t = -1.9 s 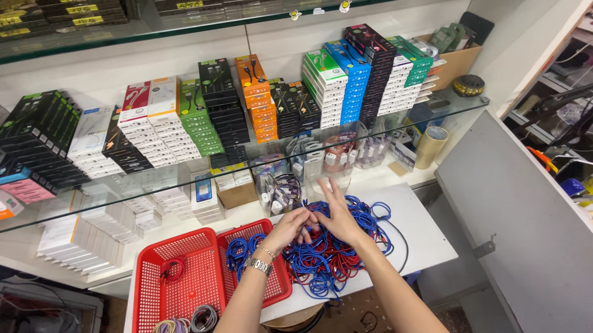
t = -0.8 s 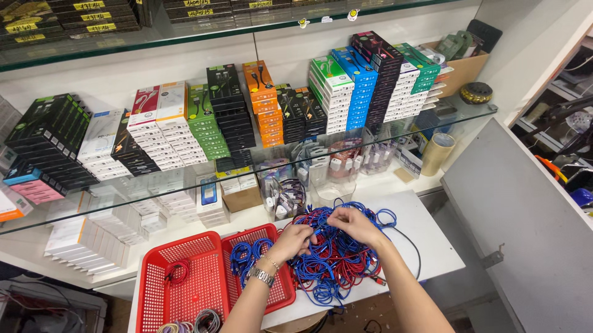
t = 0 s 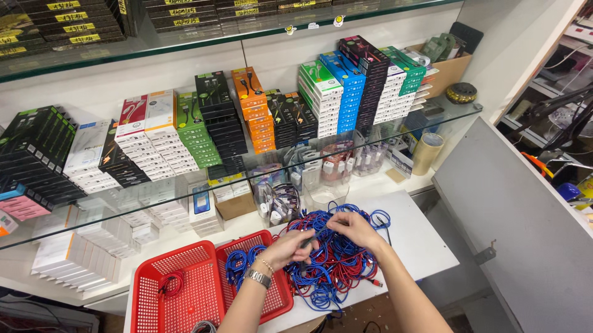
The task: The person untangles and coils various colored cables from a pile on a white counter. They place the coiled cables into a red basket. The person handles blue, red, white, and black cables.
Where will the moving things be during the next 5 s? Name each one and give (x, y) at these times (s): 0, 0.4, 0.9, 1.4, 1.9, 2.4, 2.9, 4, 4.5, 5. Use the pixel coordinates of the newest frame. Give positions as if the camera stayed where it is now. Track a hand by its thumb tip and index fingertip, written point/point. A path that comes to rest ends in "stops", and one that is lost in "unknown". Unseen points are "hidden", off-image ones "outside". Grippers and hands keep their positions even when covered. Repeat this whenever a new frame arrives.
black cable: (310, 242) (285, 200) (299, 226) (310, 237) (295, 210) (312, 231) (314, 224) (317, 224) (321, 224) (326, 220)
left hand: (312, 230)/(314, 247) (285, 196)/(288, 196) (290, 214)/(301, 221) (309, 229)/(309, 240) (295, 205)/(299, 207) (305, 223)/(305, 230) (309, 226)/(311, 225) (307, 228)/(307, 224) (315, 228)/(317, 225) (319, 221)/(318, 218)
right hand: (329, 225)/(327, 227) (306, 249)/(302, 249) (321, 233)/(315, 235) (323, 235)/(321, 232) (301, 255)/(297, 260) (318, 227)/(310, 221) (326, 223)/(321, 216) (335, 223)/(335, 218) (337, 221)/(334, 219) (344, 215)/(333, 222)

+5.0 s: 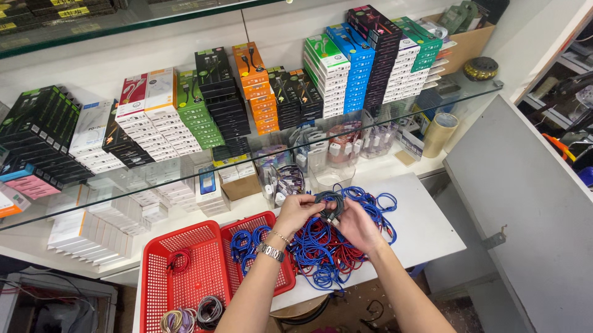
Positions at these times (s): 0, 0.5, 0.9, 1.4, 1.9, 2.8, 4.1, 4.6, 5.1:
black cable: (329, 204) (329, 195) (326, 199) (325, 197) (311, 201) (321, 207) (229, 253) (207, 304) (211, 305)
left hand: (322, 205)/(321, 202) (324, 201)/(322, 200) (323, 200)/(322, 199) (317, 199)/(317, 191) (301, 208)/(300, 202) (312, 211)/(315, 207) (222, 264)/(215, 261) (195, 310)/(188, 306) (194, 303)/(193, 304)
right hand: (347, 200)/(335, 207) (334, 200)/(332, 180) (332, 207)/(328, 207) (335, 200)/(334, 189) (331, 204)/(328, 195) (330, 205)/(331, 194) (238, 249)/(234, 243) (215, 294)/(215, 290) (216, 294)/(215, 288)

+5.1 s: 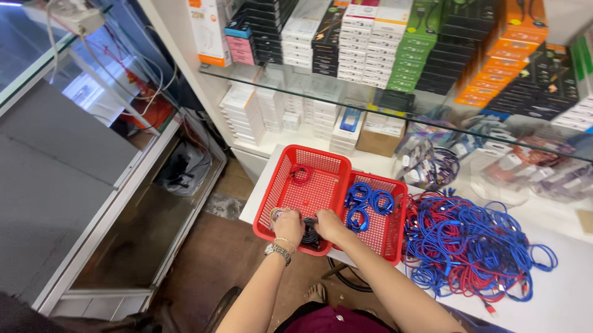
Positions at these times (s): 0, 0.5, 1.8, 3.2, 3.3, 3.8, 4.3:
blue cable: hidden hidden (486, 235) (441, 186) (439, 190) (500, 219) (488, 233)
left hand: (300, 220)/(298, 220) (385, 205)/(381, 201) (481, 243)/(481, 231) (436, 190)/(440, 190) (424, 190)/(428, 191) (479, 237)/(479, 225) (469, 223)/(472, 226)
right hand: (317, 225)/(318, 220) (386, 205)/(383, 197) (506, 244)/(499, 241) (448, 248)/(449, 250) (479, 242)/(478, 249) (529, 217)/(516, 207) (512, 248)/(505, 234)

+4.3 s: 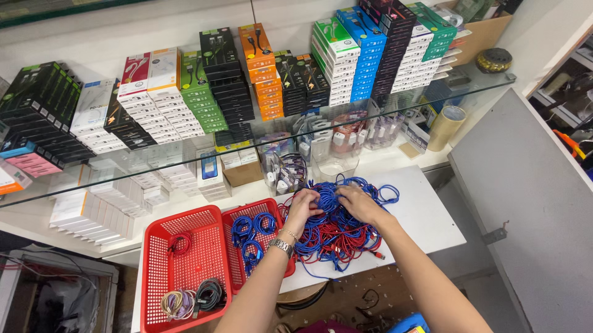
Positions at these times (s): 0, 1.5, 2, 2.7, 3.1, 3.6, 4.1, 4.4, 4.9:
blue cable: (326, 195) (330, 194) (320, 191) (325, 190) (321, 191) (341, 173) (336, 191) (318, 195) (307, 195)
left hand: (313, 195)/(318, 196) (323, 200)/(322, 196) (300, 183)/(304, 180) (315, 192)/(318, 192) (306, 190)/(309, 189) (296, 193)/(299, 192) (323, 195)/(332, 203) (308, 191)/(317, 196) (278, 194)/(289, 197)
right hand: (341, 197)/(334, 190) (346, 185)/(341, 194) (352, 208)/(351, 214) (361, 187)/(362, 179) (350, 190)/(345, 194) (376, 171)/(363, 166) (351, 163)/(351, 148) (330, 197)/(324, 199) (332, 194)/(331, 199)

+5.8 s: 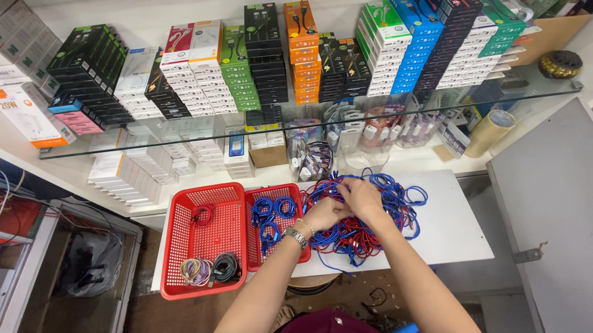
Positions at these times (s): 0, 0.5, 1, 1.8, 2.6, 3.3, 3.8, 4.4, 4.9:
blue cable: (341, 199) (329, 184) (327, 186) (348, 186) (344, 187) (370, 176) (345, 190) (319, 179) (331, 188)
left hand: (349, 213)/(348, 215) (297, 182)/(303, 182) (319, 173)/(325, 178) (305, 183)/(310, 189) (339, 191)/(343, 199) (314, 187)/(319, 194) (326, 196)/(330, 207) (306, 173)/(317, 172) (327, 190)/(327, 205)
right hand: (341, 186)/(345, 188) (365, 183)/(364, 187) (335, 194)/(337, 188) (399, 191)/(400, 170) (356, 178)/(353, 176) (429, 178)/(431, 170) (380, 172)/(375, 169) (350, 183)/(348, 185) (355, 183)/(352, 188)

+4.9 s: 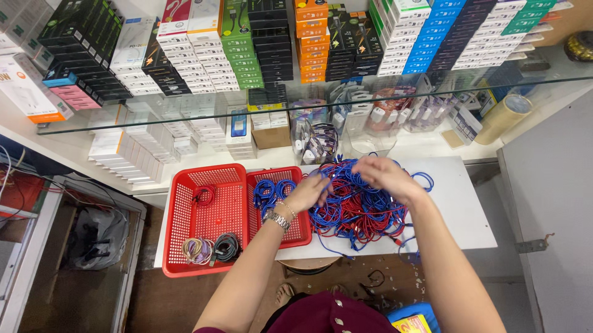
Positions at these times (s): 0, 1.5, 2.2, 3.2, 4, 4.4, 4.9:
blue cable: (334, 174) (329, 156) (322, 162) (333, 171) (321, 189) (328, 177) (341, 174)
left hand: (330, 176)/(329, 191) (345, 166)/(338, 162) (317, 148)/(320, 162) (329, 160)/(333, 172) (326, 173)/(328, 181) (319, 170)/(324, 171) (326, 168)/(333, 169)
right hand: (360, 169)/(356, 174) (373, 182)/(370, 186) (423, 156)/(427, 158) (362, 168)/(358, 166) (335, 177)/(331, 177) (351, 178)/(350, 172) (356, 170)/(347, 167)

